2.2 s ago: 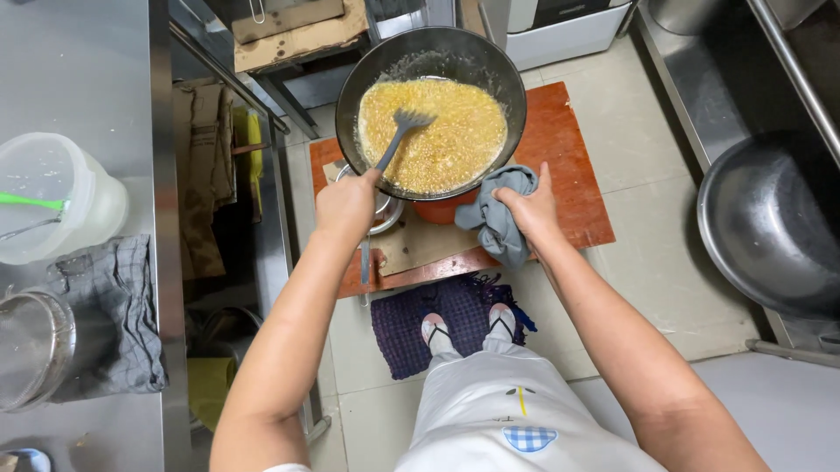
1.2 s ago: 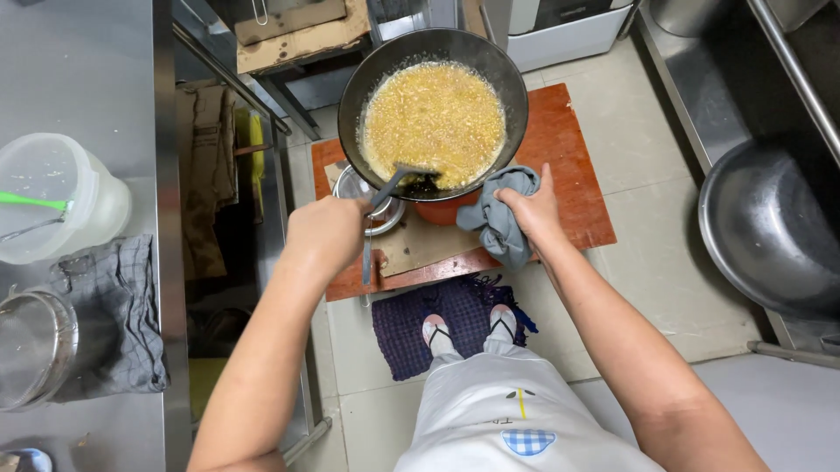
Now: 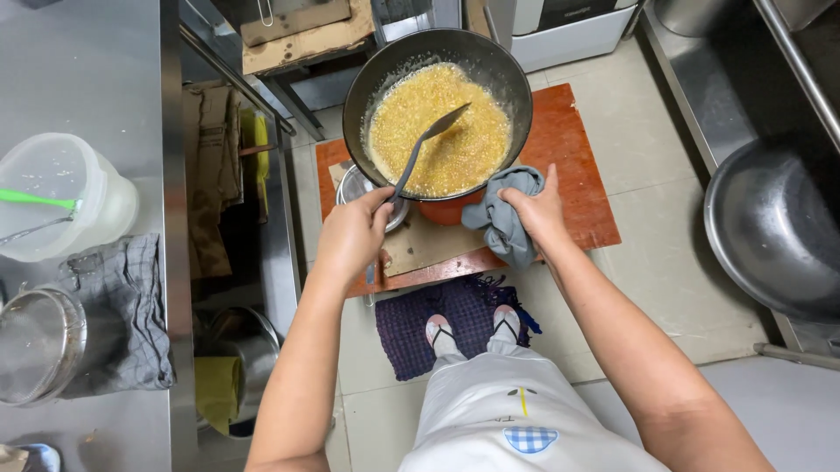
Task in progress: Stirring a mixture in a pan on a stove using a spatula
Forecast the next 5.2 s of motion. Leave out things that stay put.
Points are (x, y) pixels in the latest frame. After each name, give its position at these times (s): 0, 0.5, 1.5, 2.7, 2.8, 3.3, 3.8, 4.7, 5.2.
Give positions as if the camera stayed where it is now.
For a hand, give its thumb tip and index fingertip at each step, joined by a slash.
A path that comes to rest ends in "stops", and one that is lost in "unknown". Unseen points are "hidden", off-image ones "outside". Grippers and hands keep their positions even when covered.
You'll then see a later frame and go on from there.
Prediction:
gray slotted spatula: (413, 155) (409, 168) (369, 169) (375, 175) (379, 174) (380, 204) (408, 158) (434, 148) (408, 190)
blue-gray cloth: (505, 216) (518, 219) (578, 385) stops
left hand: (387, 207)/(393, 195) (391, 232)/(395, 215) (372, 250)/(371, 230) (374, 250)/(370, 232) (371, 250)/(370, 232) (345, 238)/(354, 237) (378, 200)/(388, 192) (412, 189)/(413, 181) (376, 229)/(380, 217)
right hand: (496, 193)/(551, 165) (508, 192)/(563, 168) (555, 372)/(590, 343) (563, 373)/(595, 347) stops

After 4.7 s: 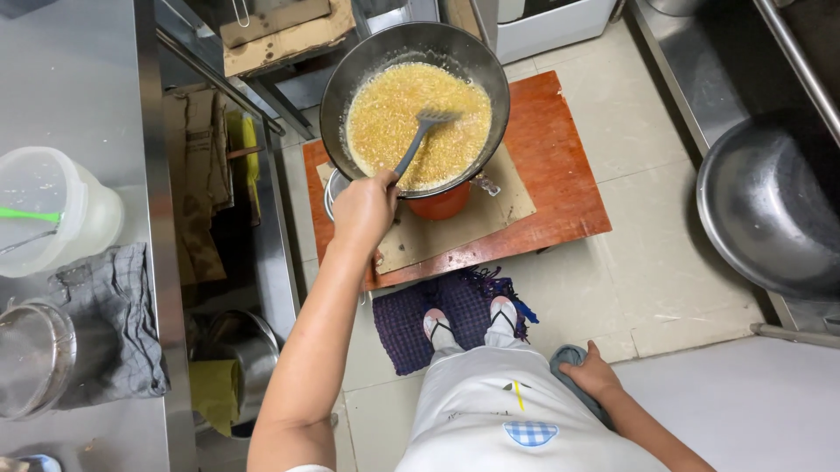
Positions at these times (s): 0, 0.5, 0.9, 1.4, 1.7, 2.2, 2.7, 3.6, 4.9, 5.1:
gray slotted spatula: (413, 146) (387, 190) (342, 200) (383, 166) (394, 136) (386, 125) (362, 170) (377, 178) (400, 186) (373, 194)
left hand: (393, 188)/(394, 180) (357, 231)/(361, 218) (303, 235)/(312, 232) (353, 209)/(363, 198) (375, 174)/(379, 167) (356, 173)/(369, 163) (326, 232)/(341, 218) (353, 216)/(356, 212) (375, 231)/(376, 221) (343, 231)/(347, 220)

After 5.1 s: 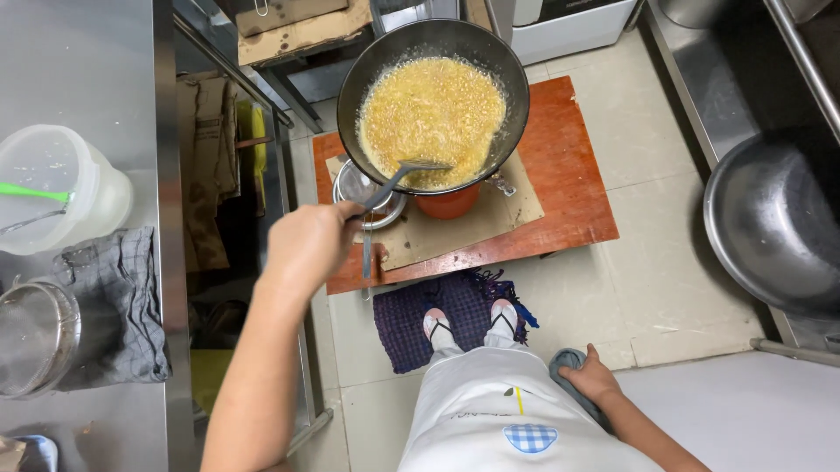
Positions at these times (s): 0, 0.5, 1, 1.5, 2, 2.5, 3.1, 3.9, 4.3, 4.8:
gray slotted spatula: (388, 186) (392, 186) (426, 123) (395, 140) (379, 175) (409, 164) (405, 168) (413, 169) (411, 164) (420, 167)
left hand: (357, 222)/(361, 211) (361, 220)/(366, 211) (400, 172)/(406, 158) (360, 201)/(378, 174) (353, 213)/(354, 218) (373, 225)/(391, 204) (381, 228)/(393, 207) (392, 223)/(401, 216) (394, 217)/(401, 212) (404, 215)/(411, 208)

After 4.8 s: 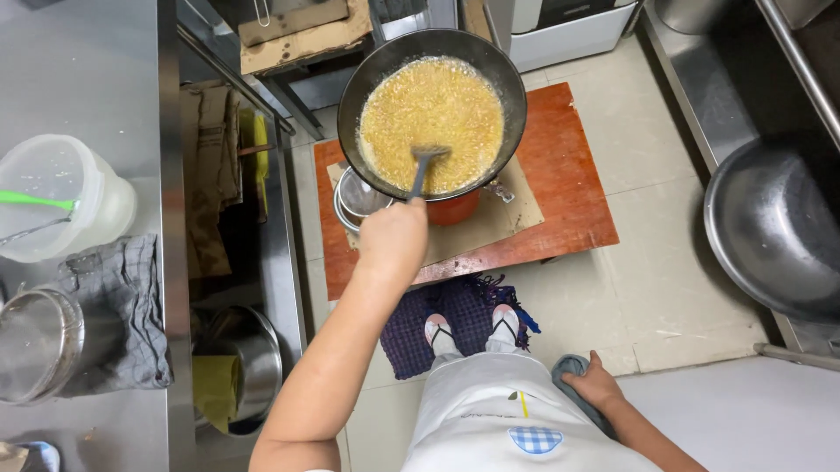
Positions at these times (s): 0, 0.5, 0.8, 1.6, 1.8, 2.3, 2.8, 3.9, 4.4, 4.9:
gray slotted spatula: (420, 174) (426, 157) (406, 171) (417, 172) (424, 151) (410, 155) (411, 162) (365, 158) (365, 176) (355, 185)
left hand: (404, 221)/(411, 215) (408, 203)/(414, 192) (392, 222)/(399, 215) (404, 218)/(411, 213) (407, 196)/(411, 189) (396, 214)/(403, 198) (404, 209)/(408, 205) (360, 215)/(361, 202) (361, 242)/(361, 226) (355, 255)/(355, 239)

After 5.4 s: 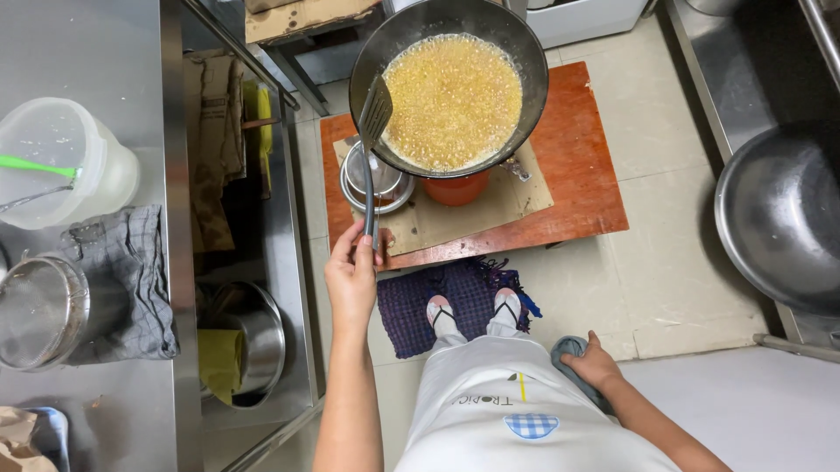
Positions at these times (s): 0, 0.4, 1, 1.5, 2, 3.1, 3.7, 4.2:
gray slotted spatula: (367, 168) (380, 194) (407, 160) (427, 112) (442, 105) (375, 163) (434, 158) (450, 108)
left hand: (366, 239)/(366, 221) (353, 245)/(352, 233) (394, 234)/(382, 201) (403, 160)/(408, 151) (426, 153)/(427, 142) (335, 195)/(341, 193) (404, 191)/(407, 194) (424, 153)/(428, 145)

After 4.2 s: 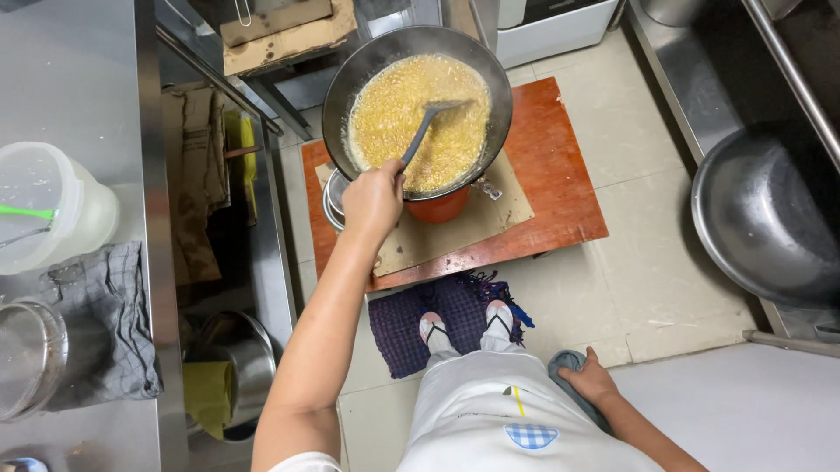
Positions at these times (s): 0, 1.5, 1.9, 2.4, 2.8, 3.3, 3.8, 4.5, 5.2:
gray slotted spatula: (420, 132) (347, 202) (378, 174) (392, 129) (406, 142) (382, 186) (359, 203) (415, 137) (384, 159)
left hand: (398, 177)/(402, 168) (315, 235)/(320, 232) (350, 212)/(359, 208) (362, 182)/(377, 163) (379, 195)/(386, 184) (348, 227)/(358, 219) (322, 234)/(335, 227) (392, 179)/(395, 168) (349, 220)/(367, 198)

